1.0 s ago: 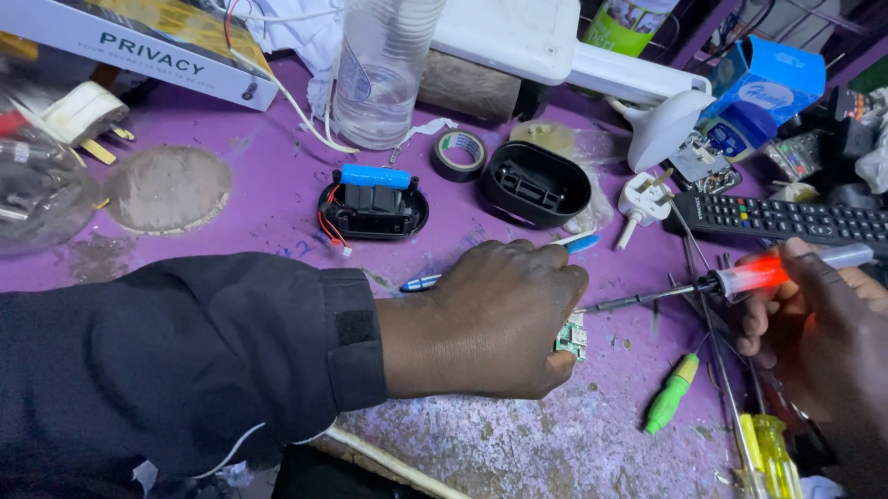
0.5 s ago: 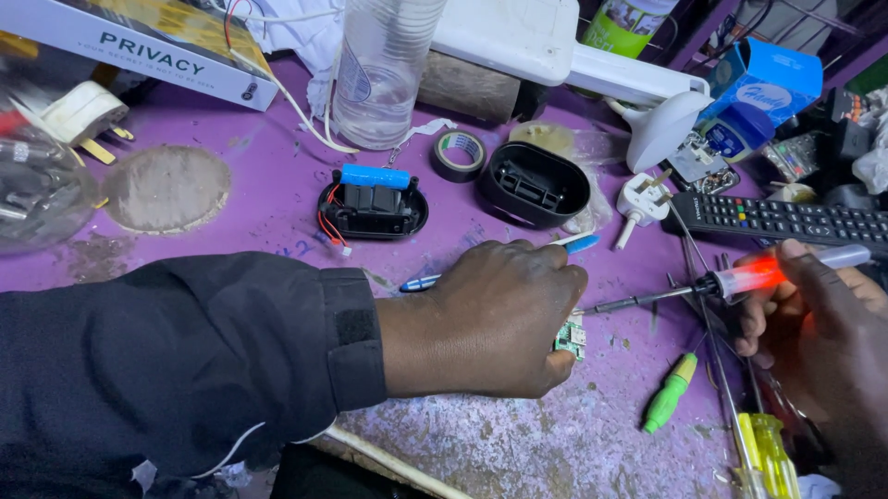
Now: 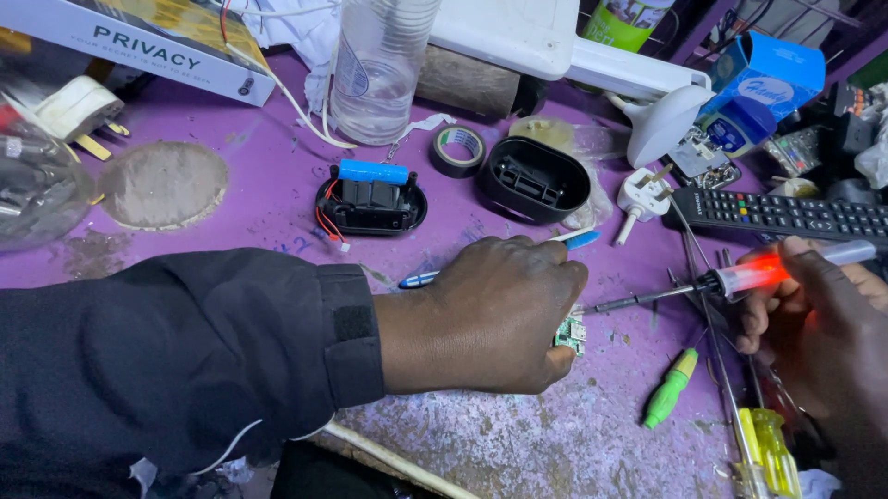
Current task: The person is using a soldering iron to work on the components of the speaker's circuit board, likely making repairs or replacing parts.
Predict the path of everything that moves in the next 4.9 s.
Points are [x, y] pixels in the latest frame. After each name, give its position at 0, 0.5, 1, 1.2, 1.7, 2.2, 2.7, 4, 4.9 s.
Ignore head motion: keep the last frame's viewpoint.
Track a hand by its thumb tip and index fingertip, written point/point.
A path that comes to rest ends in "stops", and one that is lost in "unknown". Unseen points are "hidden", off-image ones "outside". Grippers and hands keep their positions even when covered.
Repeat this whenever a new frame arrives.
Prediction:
soldering iron with glowing red handle: [734, 279] [728, 278] [730, 281] [735, 284] [734, 287] [724, 287] [728, 286] [719, 294] [692, 301]
small green circuit board: [569, 331] [567, 331] [569, 335] [569, 336] [566, 333] [561, 330] [566, 331] [560, 335] [550, 334]
left hand: [567, 362]/[554, 302] [566, 362]/[554, 304] [567, 362]/[552, 308] [568, 364]/[554, 303] [566, 362]/[553, 303] [561, 360]/[550, 299] [565, 359]/[553, 301] [561, 362]/[548, 304] [548, 371]/[537, 313]
right hand: [788, 242]/[746, 287] [789, 246]/[748, 294] [790, 246]/[748, 304] [792, 249]/[750, 300] [789, 252]/[759, 303] [780, 245]/[752, 302] [791, 245]/[756, 302] [779, 253]/[733, 294] [733, 262]/[703, 323]

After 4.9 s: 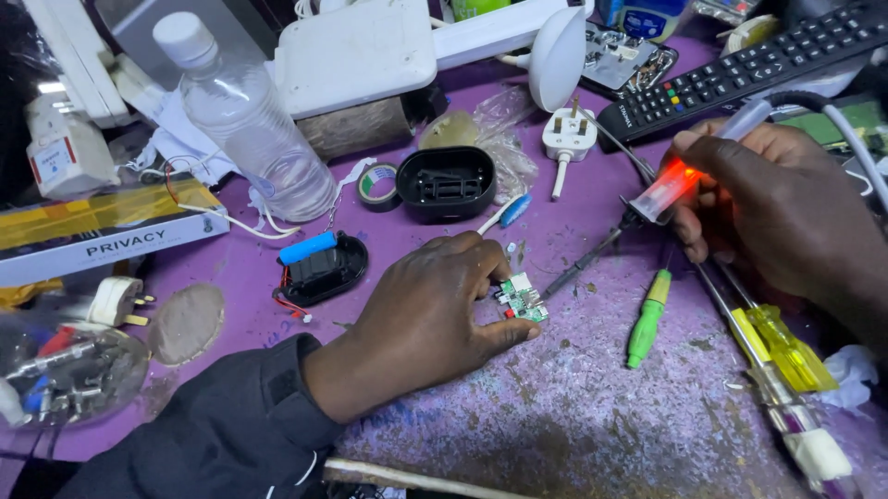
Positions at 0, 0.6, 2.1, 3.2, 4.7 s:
soldering iron with glowing red handle: [655, 201] [657, 198] [659, 186] [688, 179] outside
left hand: [532, 335]/[500, 284] [531, 345]/[504, 272] [525, 341]/[520, 277] [529, 357]/[497, 289] [499, 360]/[510, 298]
right hand: [678, 140]/[677, 219] [689, 135]/[677, 197] [688, 122]/[675, 179] [733, 109]/[713, 153] outside

